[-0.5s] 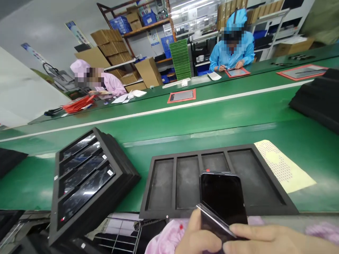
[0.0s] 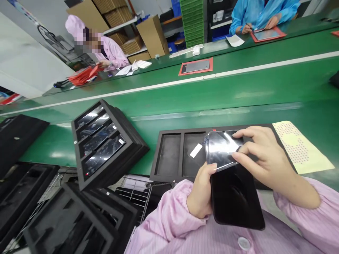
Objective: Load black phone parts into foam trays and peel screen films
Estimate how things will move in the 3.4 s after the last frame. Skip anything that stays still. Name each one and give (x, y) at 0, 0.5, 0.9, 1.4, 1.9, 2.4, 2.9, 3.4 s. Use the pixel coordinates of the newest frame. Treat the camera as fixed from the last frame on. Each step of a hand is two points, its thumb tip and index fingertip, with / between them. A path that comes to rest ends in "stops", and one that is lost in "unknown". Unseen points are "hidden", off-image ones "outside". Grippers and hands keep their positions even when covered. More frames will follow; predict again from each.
black phone with screen film: (235, 182) (228, 174) (272, 155) (261, 157) stops
black phone with screen film: hidden (202, 155) (218, 177) (249, 186) (233, 186) (228, 182) (234, 151) (222, 138)
black phone with screen film: hidden hidden hidden (223, 167) (212, 166) (202, 166) (192, 165) (227, 185)
left hand: (220, 163)/(227, 163) (214, 157)/(217, 154) (215, 174)/(215, 164) (239, 204)/(245, 183) (231, 176)/(232, 172) (220, 164)/(221, 161) (198, 164)/(198, 157) (234, 198)/(234, 184)
right hand: (235, 150)/(241, 161) (230, 152)/(235, 151) (275, 138)/(269, 135) (253, 148)/(244, 155) unknown

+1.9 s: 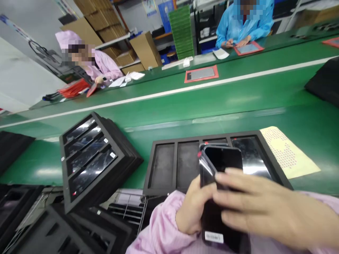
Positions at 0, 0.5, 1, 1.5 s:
black phone with screen film: (224, 198) (219, 194) (226, 159) (210, 150)
black phone with screen film: (204, 177) (195, 177) (186, 177) (218, 198)
left hand: (221, 188)/(223, 183) (211, 176)/(212, 172) (190, 176)/(191, 168) (226, 210)/(227, 194)

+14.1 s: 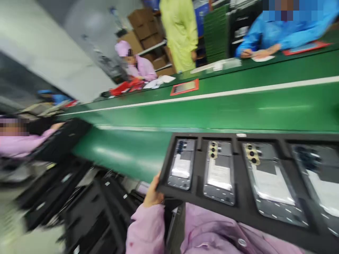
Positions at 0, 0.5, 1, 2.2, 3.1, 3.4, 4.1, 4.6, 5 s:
black foam tray of four phones: (246, 178) (189, 168) (242, 173) stops
dark phone with round sticker: hidden hidden (107, 247) outside outside outside outside outside outside
left hand: (158, 173)/(169, 177) (78, 246)/(88, 239) outside/(95, 240) outside outside outside outside/(211, 247) outside outside

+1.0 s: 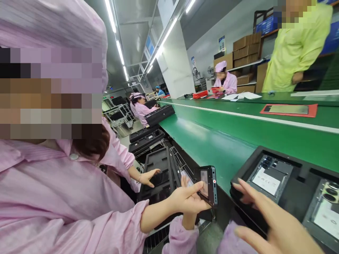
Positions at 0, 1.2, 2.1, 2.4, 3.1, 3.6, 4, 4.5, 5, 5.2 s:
dark phone with round sticker: (207, 186) outside outside outside outside outside outside outside outside outside
left hand: (201, 185)/(201, 176) outside outside outside outside outside outside outside outside outside
right hand: (231, 214)/(227, 180) outside outside outside outside outside outside outside outside outside

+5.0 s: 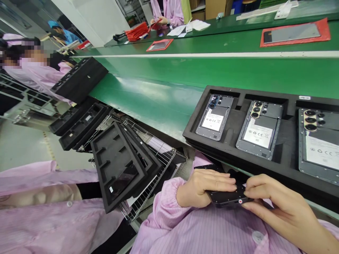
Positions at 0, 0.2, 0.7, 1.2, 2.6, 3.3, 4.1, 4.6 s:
dark phone with round sticker: (228, 193) (228, 191) (227, 193) (228, 193) (226, 188) (229, 188) (237, 187) (242, 187)
left hand: (224, 191)/(237, 193) (221, 189)/(236, 191) (227, 198)/(236, 194) (226, 201)/(237, 192) (227, 190)/(236, 188) (228, 192)/(238, 188) (237, 195)/(247, 186) (243, 194)/(261, 184)
right hand: (246, 201)/(248, 200) (245, 199)/(248, 200) (245, 203)/(246, 203) (245, 204)/(247, 204) (250, 197)/(244, 205) (271, 215)/(241, 205) (276, 208)/(248, 203) (283, 211)/(255, 206)

